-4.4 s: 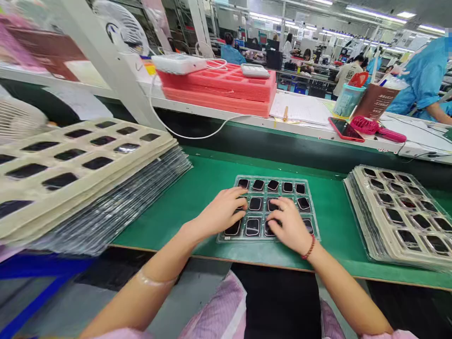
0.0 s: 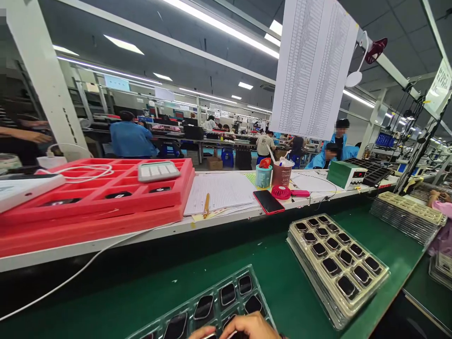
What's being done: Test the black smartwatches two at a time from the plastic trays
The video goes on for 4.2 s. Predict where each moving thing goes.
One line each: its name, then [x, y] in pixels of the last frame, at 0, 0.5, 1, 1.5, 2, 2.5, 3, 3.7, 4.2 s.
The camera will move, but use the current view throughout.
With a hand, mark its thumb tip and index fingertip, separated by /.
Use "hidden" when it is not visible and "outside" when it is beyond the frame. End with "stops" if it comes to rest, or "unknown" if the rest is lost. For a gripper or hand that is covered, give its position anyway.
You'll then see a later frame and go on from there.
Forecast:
black square smartwatch: hidden outside outside outside outside outside [210, 330] [210, 328] [210, 326]
black square smartwatch: hidden outside outside outside outside outside [237, 323] [240, 310] [240, 306]

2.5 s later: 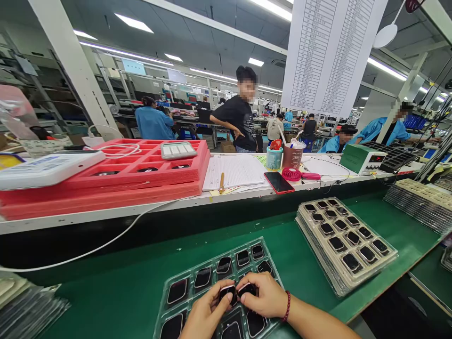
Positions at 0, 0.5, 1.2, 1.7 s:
black square smartwatch: [227, 295] [228, 281] stops
black square smartwatch: [247, 291] [250, 279] [252, 270] [252, 267]
left hand: [235, 293]/[235, 285] [233, 284]/[237, 273] [234, 281]/[235, 268] [229, 294]/[234, 265]
right hand: [243, 299]/[234, 293] [245, 289]/[241, 281] [251, 272]/[246, 262] [252, 281]/[245, 257]

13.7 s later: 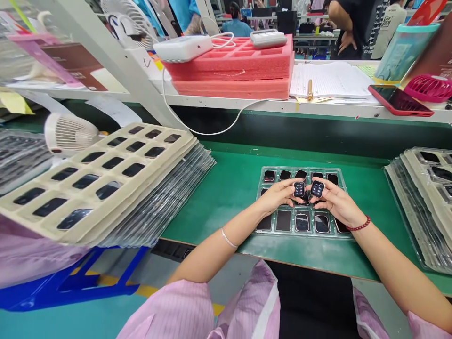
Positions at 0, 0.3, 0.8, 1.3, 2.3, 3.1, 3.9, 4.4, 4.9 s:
left hand: [299, 188]/[303, 180] [301, 202]/[303, 186] [303, 201]/[302, 191] [300, 200]/[301, 188] [303, 193]/[302, 184] [299, 199]/[304, 187] [300, 197]/[301, 191] [291, 201]/[301, 184] [295, 201]/[302, 183]
right hand: [321, 191]/[313, 179] [315, 200]/[311, 182] [319, 195]/[311, 185] [316, 201]/[310, 185] [314, 195]/[310, 184] [317, 198]/[310, 187] [313, 196]/[308, 189] [314, 200]/[309, 188] [318, 203]/[310, 186]

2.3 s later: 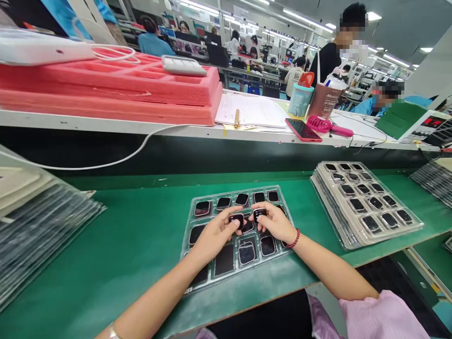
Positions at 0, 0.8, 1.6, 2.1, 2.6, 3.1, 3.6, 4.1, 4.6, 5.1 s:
left hand: [242, 220]/[243, 210] [240, 228]/[245, 213] [241, 225]/[242, 218] [233, 234]/[242, 210] [237, 232]/[243, 209] [237, 231]/[242, 207] [239, 231]/[243, 209] [236, 215]/[242, 212] [240, 228]/[243, 209] [237, 228]/[242, 214]
right hand: [256, 218]/[251, 208] [259, 221]/[251, 211] [255, 220]/[250, 214] [257, 224]/[251, 212] [262, 225]/[252, 210] [260, 225]/[251, 210] [262, 226]/[251, 210] [261, 226]/[251, 210] [257, 220]/[252, 210] [258, 224]/[250, 211]

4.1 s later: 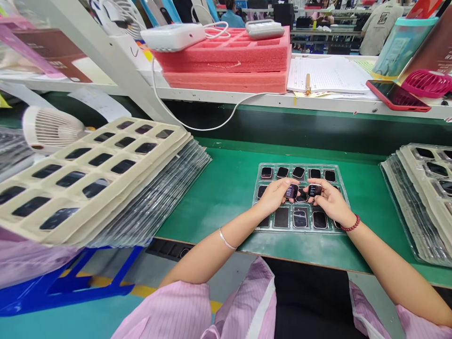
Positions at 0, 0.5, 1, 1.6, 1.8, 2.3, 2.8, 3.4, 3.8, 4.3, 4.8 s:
black square smartwatch: [314, 190] [316, 190] [313, 191] [314, 191] [314, 192] [314, 189] [313, 191] [313, 192] outside outside [393, 153]
left hand: [295, 183]/[299, 182] [296, 195]/[300, 179] [293, 195]/[299, 184] [294, 195]/[298, 184] [294, 195]/[298, 184] [293, 195]/[298, 183] [296, 195]/[299, 184] stops
right hand: [315, 200]/[307, 182] [313, 193]/[308, 182] [312, 197]/[306, 183] [312, 197]/[306, 185] [312, 197]/[305, 184] [314, 199]/[306, 182] [314, 199]/[307, 183] [311, 195]/[306, 184] outside outside [390, 153]/[427, 139]

